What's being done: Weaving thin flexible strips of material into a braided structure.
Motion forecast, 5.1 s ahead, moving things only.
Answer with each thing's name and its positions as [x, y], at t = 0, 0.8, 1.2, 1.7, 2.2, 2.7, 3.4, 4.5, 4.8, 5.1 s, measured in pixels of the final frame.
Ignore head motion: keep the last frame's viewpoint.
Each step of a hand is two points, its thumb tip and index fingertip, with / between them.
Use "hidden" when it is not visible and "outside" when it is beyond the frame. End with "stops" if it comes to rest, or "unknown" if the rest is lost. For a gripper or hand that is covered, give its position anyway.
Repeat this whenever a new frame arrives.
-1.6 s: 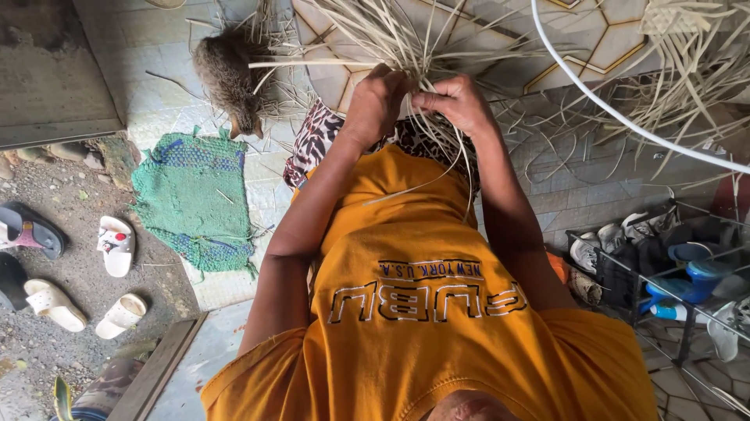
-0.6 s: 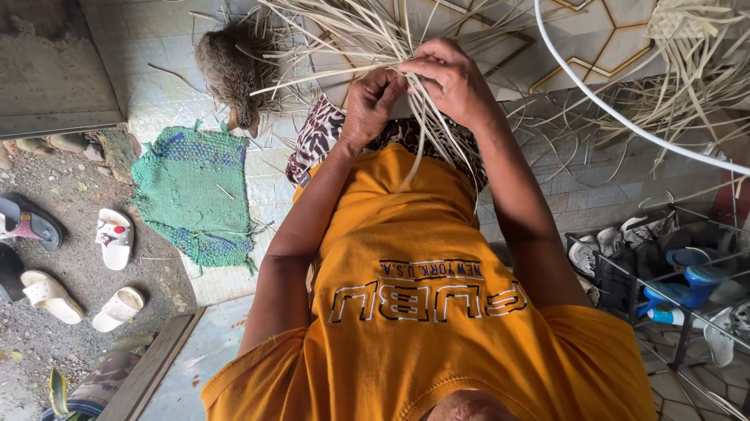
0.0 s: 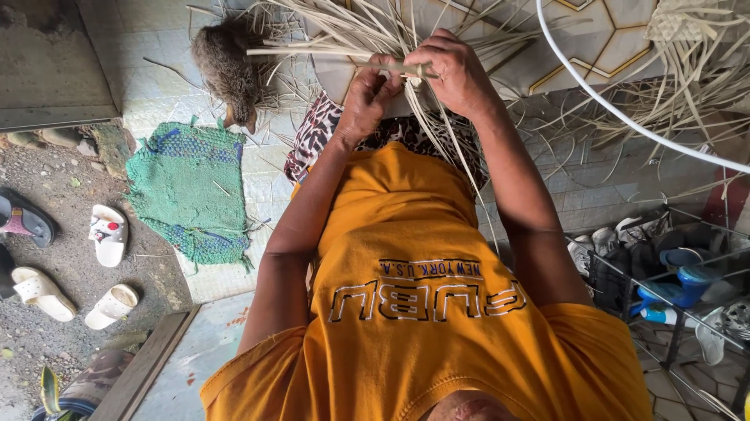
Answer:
left hand: [399, 86]/[402, 76] [404, 79]/[413, 78] [413, 89]/[420, 95] [411, 82]/[414, 90] [412, 87]/[417, 97] [415, 92]/[413, 101] [418, 89]/[416, 86] [416, 86]/[406, 104] [412, 81]/[408, 89] [412, 80]/[405, 77]
right hand: [411, 70]/[408, 71] [415, 88]/[407, 82] [412, 63]/[416, 62] [422, 82]/[418, 81] [417, 72]/[420, 74] [418, 64]/[415, 67] [416, 67]/[425, 68] [407, 46]/[407, 46] [408, 48]/[412, 50] [426, 65]/[424, 68]

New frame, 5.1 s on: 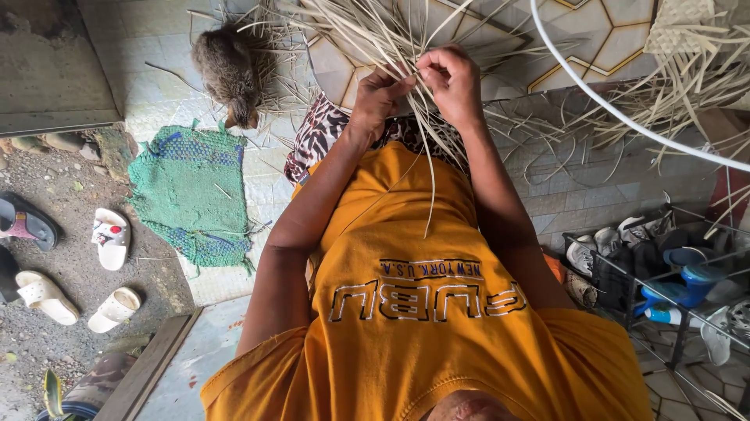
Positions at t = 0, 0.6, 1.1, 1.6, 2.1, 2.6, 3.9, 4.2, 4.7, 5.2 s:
left hand: [411, 82]/[404, 79] [415, 90]/[399, 94] [414, 83]/[404, 80] [409, 73]/[410, 77] [345, 42]/[343, 50] [408, 91]/[405, 90] [416, 87]/[418, 84] [413, 89]/[415, 89] [409, 88]/[415, 84] [398, 89]/[414, 82]
right hand: [425, 67]/[423, 70] [422, 77]/[415, 67] [423, 72]/[422, 73] [408, 86]/[417, 87] [421, 103]/[429, 109] [411, 108]/[428, 114] [418, 85]/[414, 67] [424, 91]/[424, 79] [412, 78]/[419, 76] [414, 81]/[416, 76]

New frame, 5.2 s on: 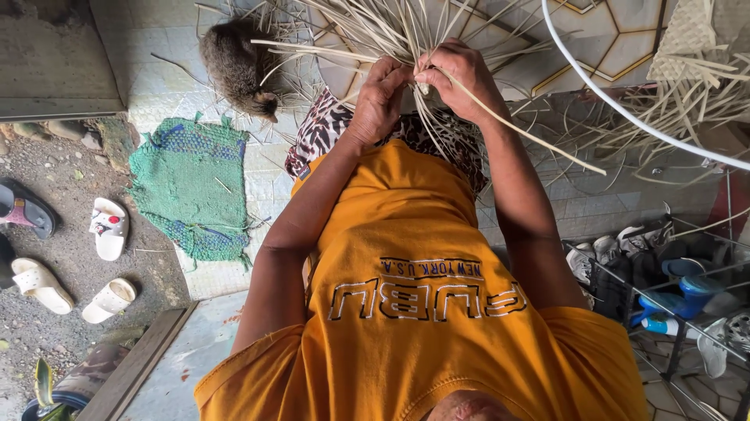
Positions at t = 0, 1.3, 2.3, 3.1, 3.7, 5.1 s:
left hand: [404, 85]/[419, 78] [415, 76]/[419, 77] [416, 76]/[415, 90] [419, 82]/[422, 88] [417, 83]/[415, 70] [408, 67]/[405, 80]
right hand: [420, 77]/[422, 72] [427, 85]/[429, 86] [435, 87]/[422, 79] [420, 55]/[421, 51] [423, 97]/[421, 92] [424, 69]/[432, 71]

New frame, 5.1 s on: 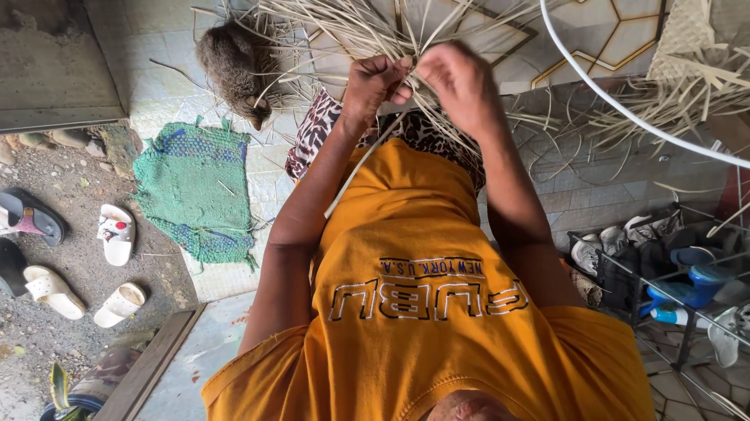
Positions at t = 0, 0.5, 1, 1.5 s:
right hand: [420, 66]/[427, 68] [419, 92]/[425, 97] [417, 92]/[423, 99] [434, 62]/[430, 56]

